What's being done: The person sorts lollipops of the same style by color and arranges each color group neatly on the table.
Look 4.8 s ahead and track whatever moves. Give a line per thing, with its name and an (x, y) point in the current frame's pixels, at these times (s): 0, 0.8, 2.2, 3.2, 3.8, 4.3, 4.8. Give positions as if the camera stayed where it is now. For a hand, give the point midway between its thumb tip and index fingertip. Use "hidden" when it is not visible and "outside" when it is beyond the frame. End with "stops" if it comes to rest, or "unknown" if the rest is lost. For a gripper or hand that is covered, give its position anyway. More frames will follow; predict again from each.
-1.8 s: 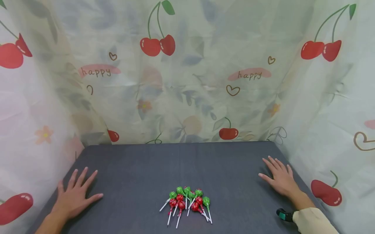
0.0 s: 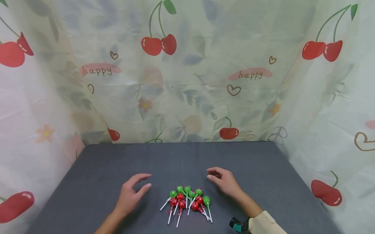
green lollipop: (171, 198) (171, 198) (171, 197) (156, 176) (150, 169) (148, 170) (146, 171)
left hand: (152, 178) (170, 185) (175, 190) (159, 168) (153, 161) (151, 162) (149, 163)
right hand: (207, 172) (184, 178) (179, 187) stops

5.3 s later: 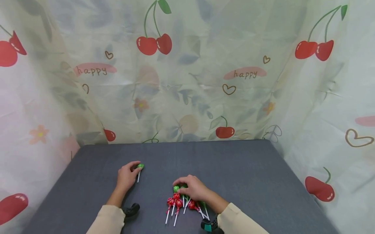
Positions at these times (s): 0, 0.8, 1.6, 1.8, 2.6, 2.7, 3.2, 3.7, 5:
green lollipop: (177, 190) (178, 189) (174, 176) (172, 173) (158, 170) (157, 170) (150, 170) stops
right hand: (175, 186) (176, 185) (171, 170) (170, 166) (159, 163) (158, 163) (152, 163) stops

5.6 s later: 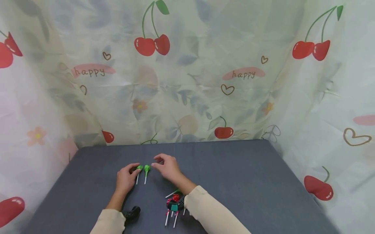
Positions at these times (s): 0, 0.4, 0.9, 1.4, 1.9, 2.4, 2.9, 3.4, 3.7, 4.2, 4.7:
green lollipop: (175, 192) (175, 192) (175, 192) (175, 192) (175, 192) (174, 182) (168, 173) (161, 169) (157, 170) (155, 171) (154, 172)
right hand: (155, 160) (160, 167) (174, 177) (179, 182) (179, 185) (176, 177) (169, 166) (162, 162) (160, 163) (158, 165) (155, 165)

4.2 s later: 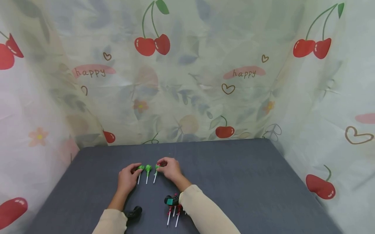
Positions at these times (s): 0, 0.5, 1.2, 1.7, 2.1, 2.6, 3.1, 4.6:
right hand: (159, 164) (157, 165) (156, 165) (157, 165) (156, 164) (157, 164) (160, 162) (188, 171)

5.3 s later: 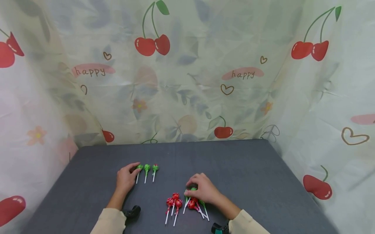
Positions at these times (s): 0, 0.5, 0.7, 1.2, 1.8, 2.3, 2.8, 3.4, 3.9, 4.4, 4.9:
green lollipop: (187, 197) (186, 195) (186, 192) (179, 177) (169, 168) (164, 171) stops
right hand: (186, 188) (186, 190) (184, 185) (177, 171) (168, 161) (164, 164) (162, 166) (162, 165) (161, 165) (163, 164) (169, 160)

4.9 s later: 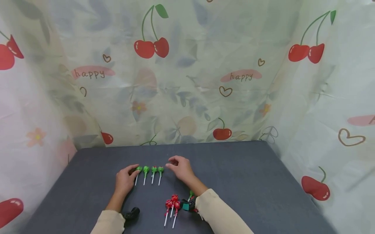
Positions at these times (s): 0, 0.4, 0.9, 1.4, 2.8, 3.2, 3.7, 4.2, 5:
green lollipop: (191, 194) (191, 194) (191, 194) (189, 197) (180, 178) (174, 174) (168, 173) stops
right hand: (168, 161) (177, 163) (184, 176) (188, 186) (178, 172) (174, 167) (168, 166) stops

